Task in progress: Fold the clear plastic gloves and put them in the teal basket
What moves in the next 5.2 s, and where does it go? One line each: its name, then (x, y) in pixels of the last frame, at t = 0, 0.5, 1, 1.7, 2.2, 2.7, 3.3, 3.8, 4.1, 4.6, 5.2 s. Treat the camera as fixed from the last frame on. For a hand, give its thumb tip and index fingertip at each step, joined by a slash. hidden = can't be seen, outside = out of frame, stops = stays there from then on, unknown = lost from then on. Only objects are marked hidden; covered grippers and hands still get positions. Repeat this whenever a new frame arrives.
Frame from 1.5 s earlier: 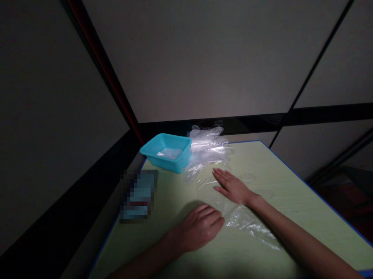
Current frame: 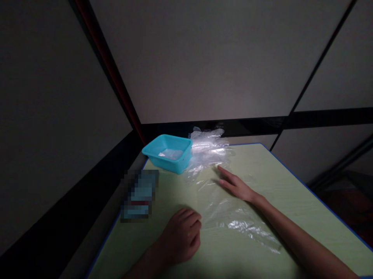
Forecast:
left hand: (197, 230)/(201, 230) (203, 184)/(207, 176) (205, 186)/(209, 180) (208, 189)/(213, 192) (201, 186)/(203, 190) (199, 191)/(209, 182) (197, 193)/(202, 192) (194, 187)/(197, 190) (190, 188)/(194, 191) (199, 191)/(206, 180) (211, 206)/(208, 186)
right hand: (220, 181)/(216, 168) (231, 173)/(229, 165) (231, 174)/(228, 167) (241, 181)/(229, 179) (222, 204)/(217, 180) (220, 204)/(214, 178) unknown

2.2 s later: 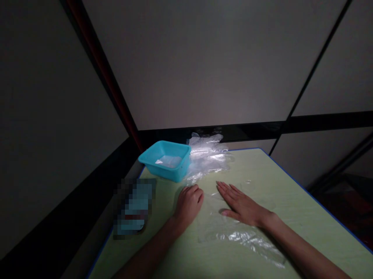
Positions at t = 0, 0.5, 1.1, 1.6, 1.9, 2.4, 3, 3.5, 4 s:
left hand: (200, 195)/(203, 200) (199, 200)/(209, 191) (197, 202)/(202, 201) (193, 197)/(197, 200) (189, 197)/(193, 200) (199, 200)/(205, 189) (211, 217)/(208, 195) (209, 221)/(210, 195) (224, 252)/(232, 223)

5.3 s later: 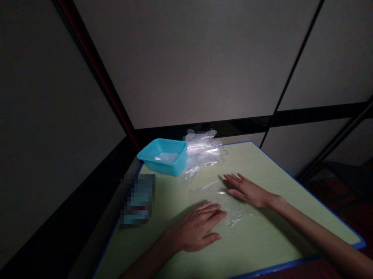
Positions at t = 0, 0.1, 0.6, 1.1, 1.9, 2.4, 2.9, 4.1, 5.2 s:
clear plastic glove: (224, 201) (223, 203) (224, 214) (225, 220) (224, 222) (226, 198) (227, 188) stops
left hand: (221, 241)/(227, 214) (224, 243)/(230, 218) (248, 250)/(254, 224) (219, 228)/(228, 203) (213, 184)/(226, 203) (207, 175)/(224, 199) (215, 182)/(225, 188) (213, 199)/(214, 179) (207, 206)/(211, 187)
right hand: (229, 193)/(222, 179) (225, 191)/(218, 179) (221, 194)/(209, 187) (244, 230)/(229, 198) (252, 271)/(239, 271) (243, 187)/(239, 194) (238, 170)/(240, 176) (235, 224)/(229, 194) (245, 207)/(241, 208)

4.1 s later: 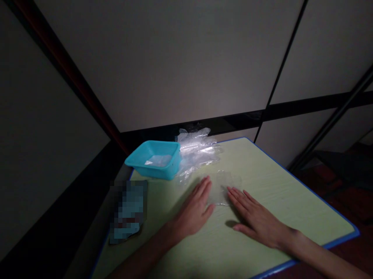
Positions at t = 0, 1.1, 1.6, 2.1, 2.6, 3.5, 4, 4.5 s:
clear plastic glove: (224, 191) (222, 189) (222, 187) (224, 194) (219, 212) (220, 209) stops
left hand: (211, 202)/(210, 181) (205, 210)/(208, 190) (210, 203)/(214, 198) (207, 182)/(205, 187) (220, 181)/(215, 185) (199, 206)/(205, 201) stops
right hand: (234, 226)/(227, 195) (244, 207)/(240, 208) (249, 201)/(246, 207) (250, 188)/(251, 194) (246, 212)/(248, 211) (225, 199)/(220, 181) (224, 201)/(217, 180) (223, 209)/(217, 184)

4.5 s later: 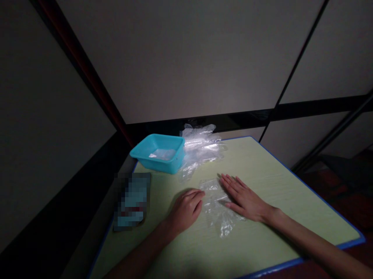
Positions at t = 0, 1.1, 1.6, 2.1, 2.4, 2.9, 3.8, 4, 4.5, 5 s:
clear plastic glove: (221, 205) (221, 204) (221, 205) (217, 197) (216, 189) stops
left hand: (200, 200)/(208, 195) (203, 203)/(209, 206) (202, 203)/(208, 206) (199, 201)/(206, 201) (197, 199)/(203, 192) (201, 203)/(199, 186) stops
right hand: (224, 205)/(219, 181) (257, 220)/(248, 220) (246, 207)/(234, 205) (240, 198)/(233, 198) (231, 183)/(231, 187) (229, 182)/(225, 174) (232, 183)/(227, 174) (233, 184)/(226, 174) (221, 196)/(215, 176) (221, 200)/(218, 177)

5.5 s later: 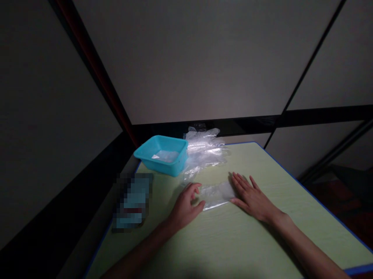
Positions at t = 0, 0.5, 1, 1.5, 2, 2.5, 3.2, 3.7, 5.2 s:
clear plastic glove: (217, 195) (223, 193) (223, 193) (222, 194) (221, 194) (216, 198) (215, 213) stops
left hand: (204, 204)/(205, 189) (237, 214)/(232, 188) (238, 215)/(233, 189) (238, 215)/(235, 189) (237, 215)/(232, 187) (209, 219)/(207, 191) (188, 195)/(189, 182) (213, 226)/(206, 196) (221, 250)/(226, 221)
right hand: (230, 200)/(230, 176) (233, 204)/(227, 182) (236, 202)/(229, 183) (230, 209)/(226, 181) (227, 209)/(225, 182) (227, 209)/(223, 184) (239, 220)/(228, 204) (242, 232)/(233, 228) (237, 230)/(237, 232)

